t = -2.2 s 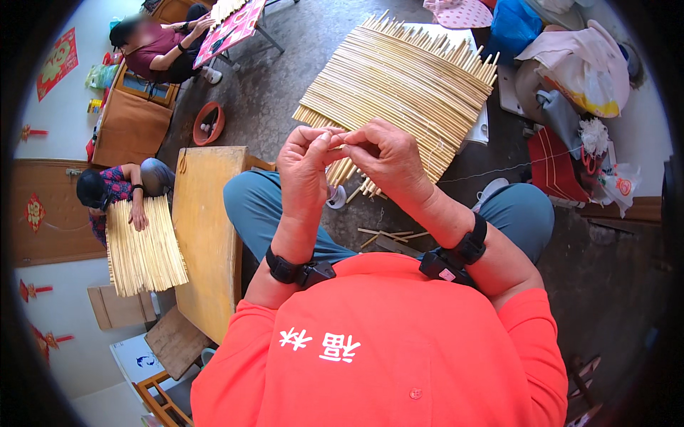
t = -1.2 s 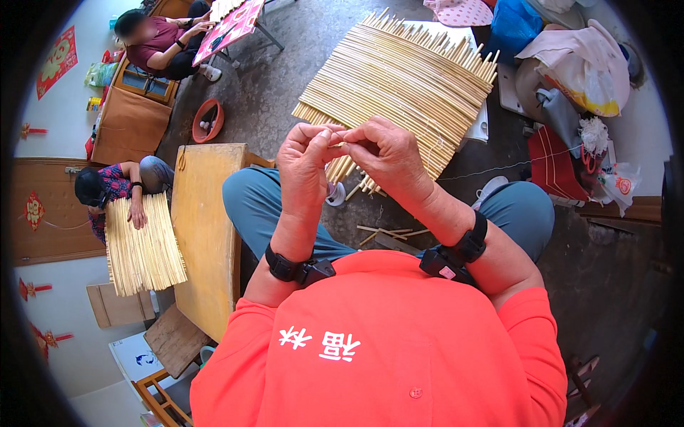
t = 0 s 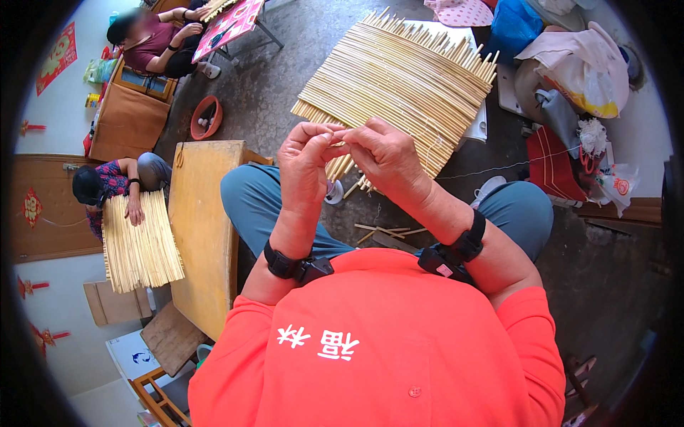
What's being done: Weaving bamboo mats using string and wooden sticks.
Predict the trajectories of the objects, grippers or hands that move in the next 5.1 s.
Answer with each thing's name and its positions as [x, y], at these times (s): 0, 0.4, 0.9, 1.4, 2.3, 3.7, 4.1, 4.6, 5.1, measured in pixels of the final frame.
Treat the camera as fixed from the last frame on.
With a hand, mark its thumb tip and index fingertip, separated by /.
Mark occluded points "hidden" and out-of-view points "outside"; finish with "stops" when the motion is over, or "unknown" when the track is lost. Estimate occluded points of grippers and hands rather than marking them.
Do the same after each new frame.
white string: [338, 143] [343, 151] [348, 136] [358, 144] [361, 144] [365, 143] [349, 143] stops
left hand: [325, 134]/[328, 130] [323, 134]/[323, 128] [333, 133]/[336, 135] [350, 141]/[355, 144] [363, 147]/[362, 148] [363, 146]/[363, 145] [336, 130]/[339, 131] stops
right hand: [351, 145]/[349, 139] [353, 149]/[355, 147] [357, 138]/[357, 131] [365, 142]/[367, 138] [367, 140]/[364, 132] [371, 131]/[379, 137] [362, 142]/[360, 141] [357, 148]/[356, 143] [354, 153]/[356, 146]

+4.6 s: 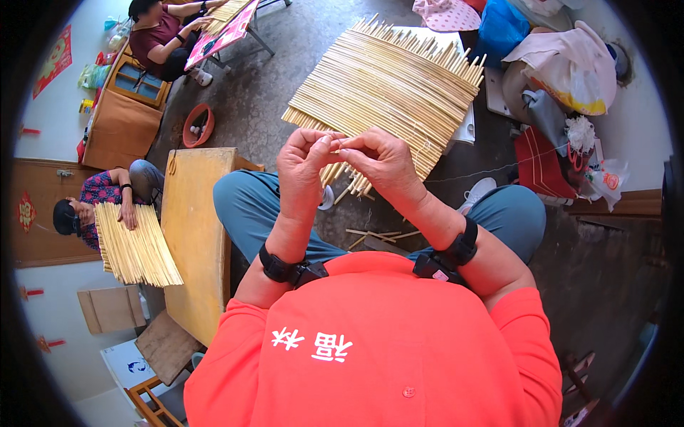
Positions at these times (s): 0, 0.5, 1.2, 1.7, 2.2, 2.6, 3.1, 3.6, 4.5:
white string: [335, 148] [335, 150] [335, 150] [335, 150] [335, 150] [335, 150] [335, 150] [336, 150] [342, 225]

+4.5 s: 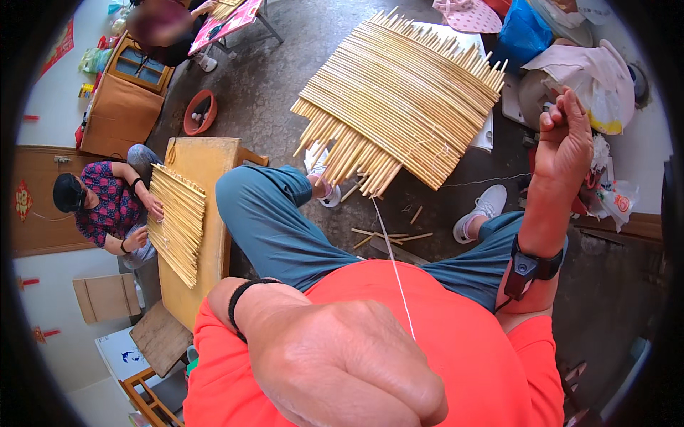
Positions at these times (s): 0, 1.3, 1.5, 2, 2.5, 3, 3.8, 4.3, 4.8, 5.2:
white string: [394, 269] [433, 293] [428, 289] [373, 185] [385, 161] [398, 163] [385, 180] [386, 160] [382, 164] [391, 166]
left hand: outside outside outside [363, 142]/[365, 142] [383, 157]/[384, 160] [395, 165]/[396, 163] [384, 159]/[386, 159] [371, 146]/[372, 145] [371, 150]/[374, 151] [387, 162]/[390, 162]
right hand: [572, 98]/[568, 89] [562, 98]/[557, 87] [558, 96]/[553, 86] [418, 146]/[413, 142] [394, 159]/[395, 152] [406, 160]/[413, 161] [417, 149]/[418, 153] [397, 164]/[396, 158] [394, 166]/[396, 158] [398, 162]/[401, 158]

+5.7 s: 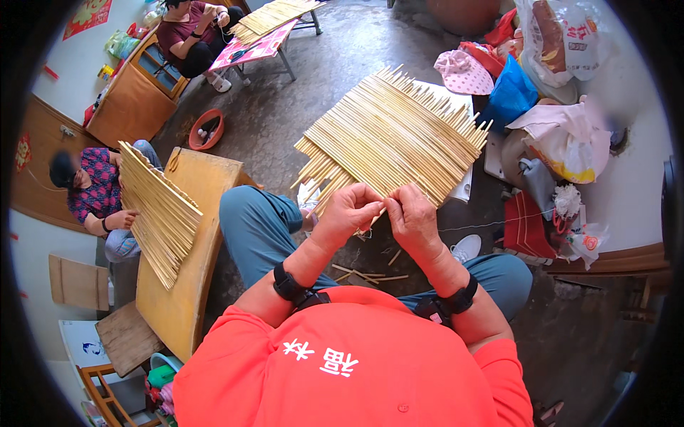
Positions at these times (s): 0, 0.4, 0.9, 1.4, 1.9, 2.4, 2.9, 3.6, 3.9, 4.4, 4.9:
left hand: [382, 204]/[381, 206] [384, 206]/[384, 203] [384, 206]/[386, 203] [377, 199]/[379, 197] [367, 189]/[368, 188] [373, 193]/[371, 192] stops
right hand: [389, 199]/[395, 201] [389, 200]/[397, 203] [390, 200]/[398, 203] [393, 194]/[396, 200] [384, 205]/[384, 200] [382, 206]/[385, 200] [380, 207]/[383, 202] stops

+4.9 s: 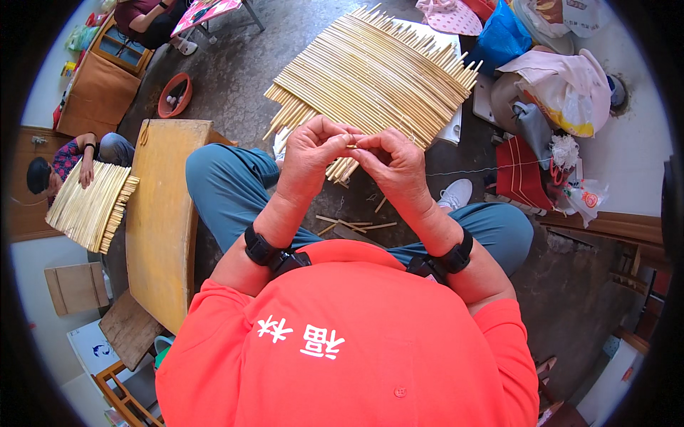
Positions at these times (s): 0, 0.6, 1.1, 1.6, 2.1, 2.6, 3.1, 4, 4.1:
white string: [351, 147] [351, 148] [351, 148] [351, 148] [351, 148] [348, 150] [348, 150] [373, 160] [380, 173]
left hand: [348, 136]/[345, 136] [347, 136]/[346, 136] [347, 136]/[345, 135] [346, 136]/[347, 132] [347, 137]/[347, 133] [337, 134]/[340, 130] [329, 129]/[332, 127] [228, 147]/[236, 145] [232, 151]/[241, 150]
right hand: [356, 153]/[362, 144] [356, 153]/[363, 146] [355, 154]/[363, 145] [356, 153]/[363, 145] [357, 153]/[362, 145] [358, 157]/[354, 149] [358, 153]/[358, 146] [508, 191]/[506, 197] [516, 201]/[514, 208]

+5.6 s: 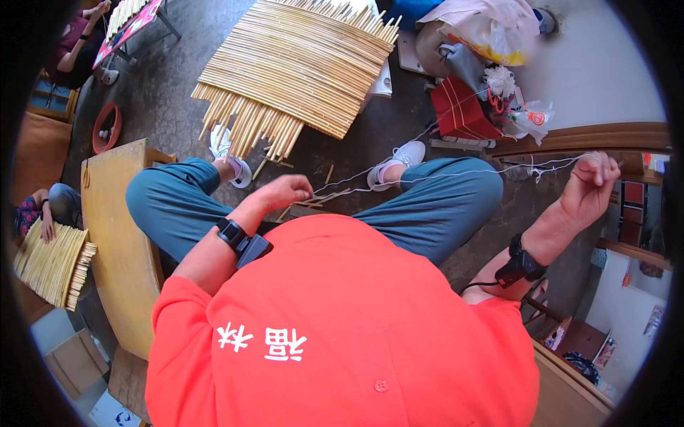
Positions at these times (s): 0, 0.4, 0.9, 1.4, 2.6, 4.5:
white string: [449, 176] [345, 157] [330, 165] [353, 143] [387, 125] [340, 95]
thin metal needle: hidden hidden [342, 134] [412, 82] [523, 82] hidden
left hand: [307, 195]/[310, 194] [315, 148]/[332, 122] [326, 156]/[339, 144] [320, 163]/[330, 164] [308, 159]/[308, 162] [217, 148]/[220, 151]
right hand: [610, 165]/[607, 169] [360, 124]/[358, 122] [352, 113]/[348, 115] [409, 86]/[407, 84] [527, 81]/[524, 78] unknown

